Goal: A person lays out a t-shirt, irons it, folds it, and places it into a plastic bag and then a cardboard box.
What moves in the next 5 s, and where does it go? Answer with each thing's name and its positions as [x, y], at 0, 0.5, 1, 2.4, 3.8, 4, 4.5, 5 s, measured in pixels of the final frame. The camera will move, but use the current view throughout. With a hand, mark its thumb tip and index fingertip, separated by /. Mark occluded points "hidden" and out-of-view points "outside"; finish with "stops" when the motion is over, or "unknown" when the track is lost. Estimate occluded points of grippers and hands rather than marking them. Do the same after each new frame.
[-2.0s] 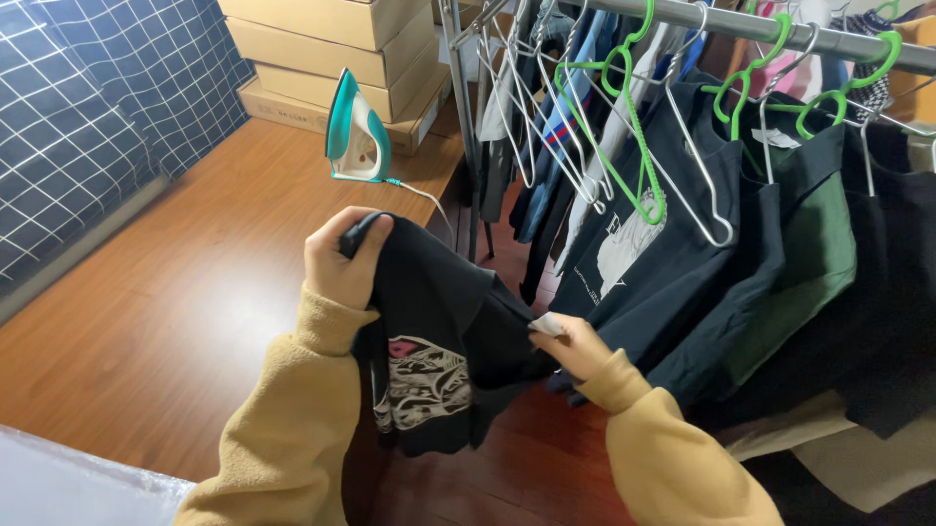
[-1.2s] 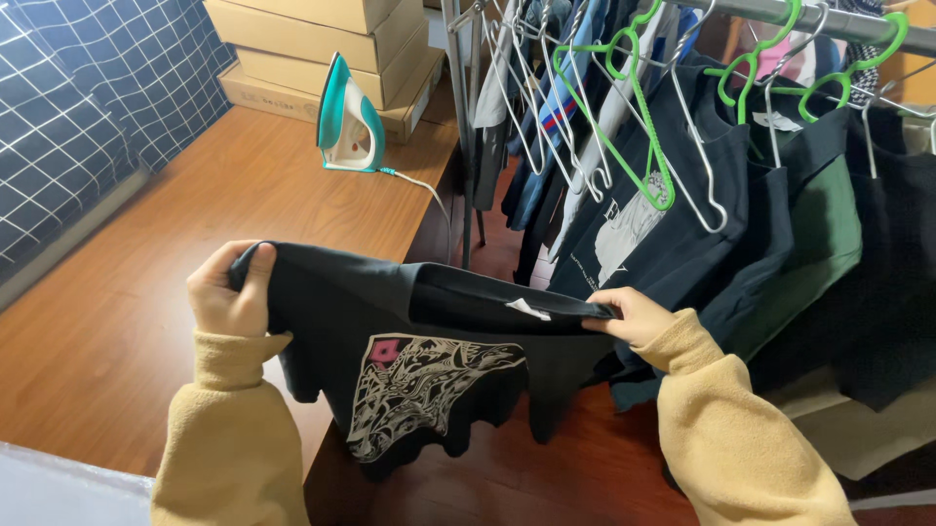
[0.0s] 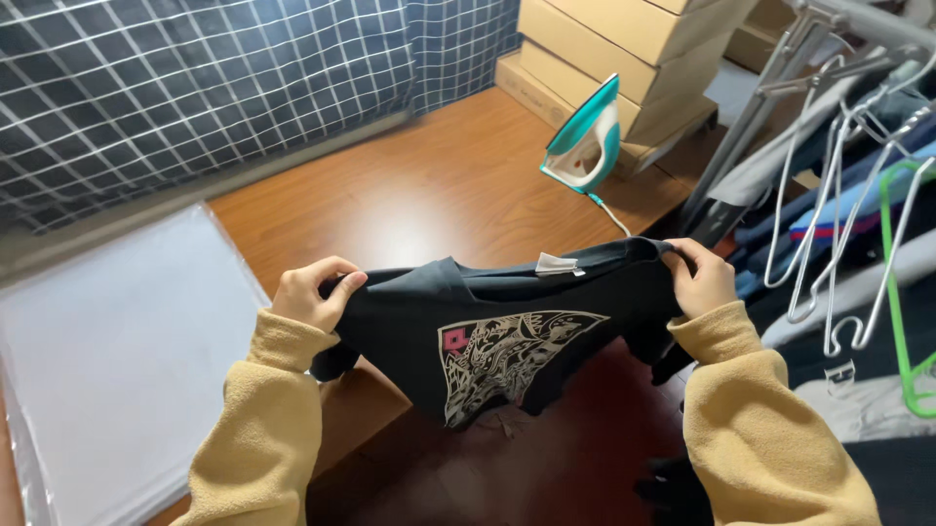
black t-shirt with playing-card print: [505, 340] [515, 407] [501, 419] [427, 309] [413, 268] [406, 263] [399, 251] [404, 262]
left hand: [359, 281]/[362, 283] [348, 461]/[348, 479] [286, 483]/[278, 483] [280, 286]/[262, 281] [345, 230]/[320, 216] [338, 222]/[313, 209] [333, 214]/[309, 201] [331, 216]/[307, 202]
right hand: [663, 256]/[662, 252] [634, 289]/[628, 288] [592, 246]/[596, 245] [447, 193]/[460, 185] [414, 193]/[419, 174] [408, 187]/[413, 168] unknown

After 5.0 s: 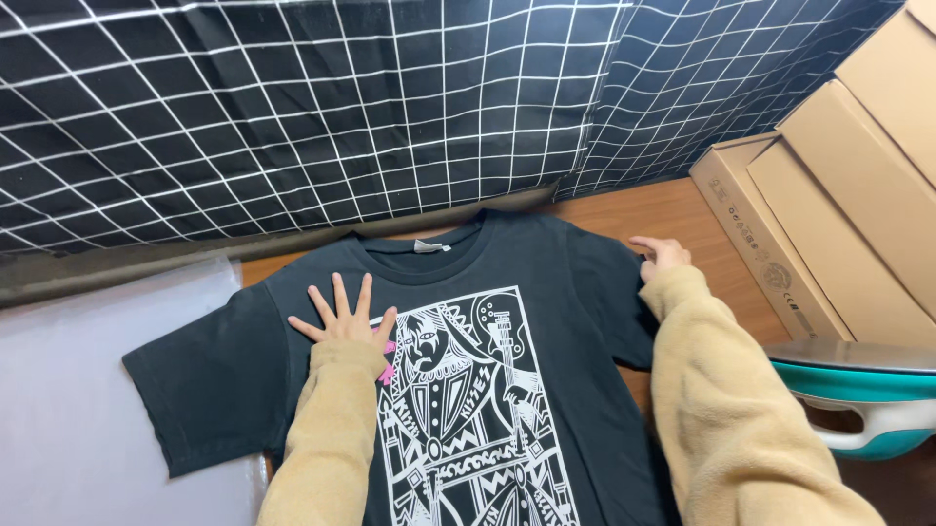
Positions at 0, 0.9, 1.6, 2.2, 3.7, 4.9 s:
black t-shirt with playing-card print: [465, 402] [462, 397] [468, 414] [474, 420] [482, 443] [481, 432]
left hand: [391, 317]/[369, 284] [391, 315]/[367, 285] [377, 326]/[355, 296] [274, 383]/[228, 364] outside/[358, 517] [310, 477]/[291, 471]
right hand: [642, 266]/[630, 246] [674, 284]/[683, 280] [580, 327]/[603, 294] [534, 335]/[553, 301] [566, 442]/[579, 404] [658, 415]/[656, 405]

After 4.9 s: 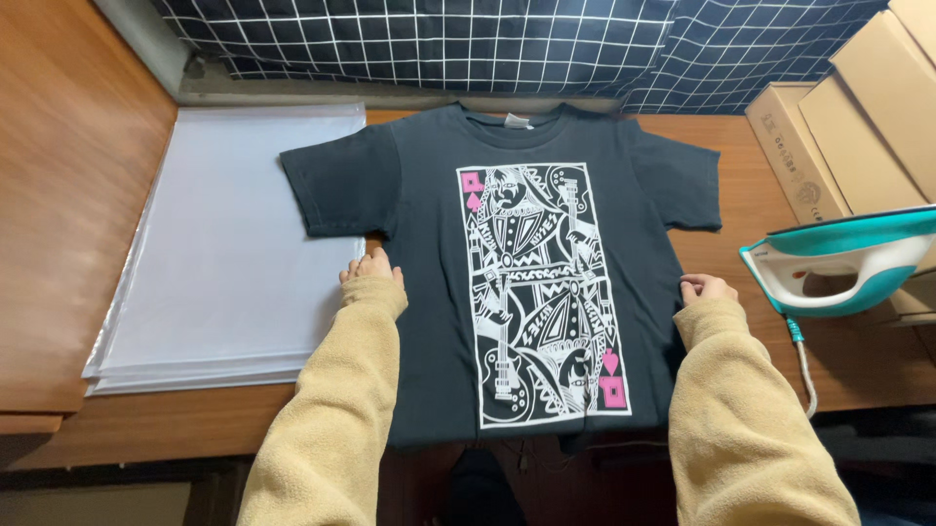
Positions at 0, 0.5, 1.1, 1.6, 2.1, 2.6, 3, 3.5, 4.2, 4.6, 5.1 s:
left hand: [401, 276]/[384, 273] [390, 244]/[379, 250] [388, 261]/[372, 267] [390, 293]/[381, 303] [406, 344]/[395, 356] [393, 358]/[388, 372] [406, 385]/[392, 396] [412, 402]/[391, 416] [400, 426]/[381, 417] [388, 429]/[373, 418] [398, 396]/[376, 397]
right hand: [686, 292]/[685, 287] [658, 242]/[665, 243] [666, 257]/[673, 263] [685, 288]/[690, 294] [704, 327]/[706, 333] [715, 343]/[715, 348] [722, 363]/[722, 367] [728, 367]/[734, 375] [733, 364]/[738, 370] [720, 371]/[729, 373] [740, 345]/[739, 342]

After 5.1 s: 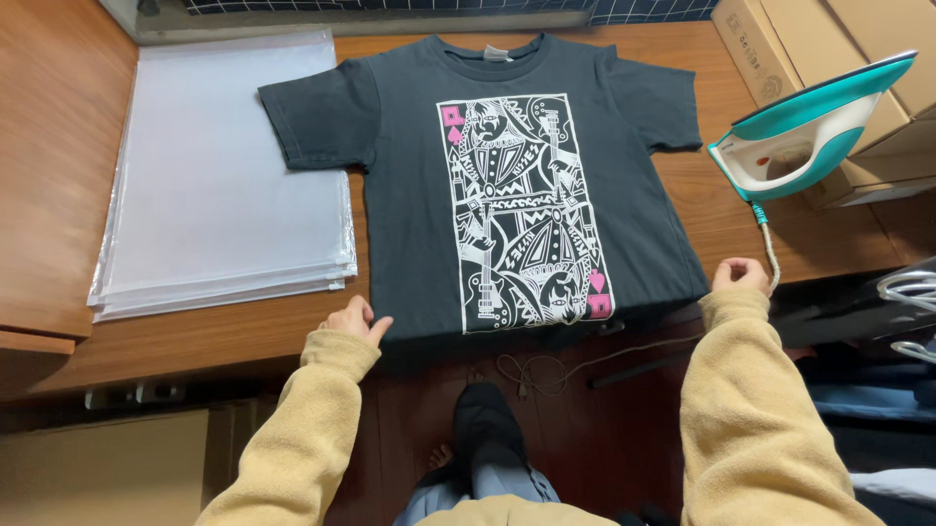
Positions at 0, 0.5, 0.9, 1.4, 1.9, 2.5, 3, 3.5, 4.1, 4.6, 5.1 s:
teal and white iron: [804, 134] [804, 134] [804, 134] [804, 134] [804, 134] [810, 154] [795, 174] [696, 139] [473, 215] [442, 202] [447, 200]
left hand: [392, 328]/[372, 330] [446, 211]/[425, 180] [446, 158]/[427, 137] [440, 148]/[420, 122] [442, 160]/[424, 131] [477, 191]/[466, 155] [477, 191]/[467, 157] [421, 169]/[401, 129] [380, 183]/[356, 154] [381, 187]/[357, 157] [477, 201]/[461, 220]
right hand: [724, 273]/[722, 271] [616, 199]/[618, 188] [601, 138]/[615, 109] [600, 124]/[618, 107] [635, 117]/[654, 93] [822, 158]/[899, 140] [793, 211]/[811, 225] [720, 149]/[753, 150] [470, 184]/[479, 190] [433, 174]/[451, 178] [431, 220]/[445, 200]

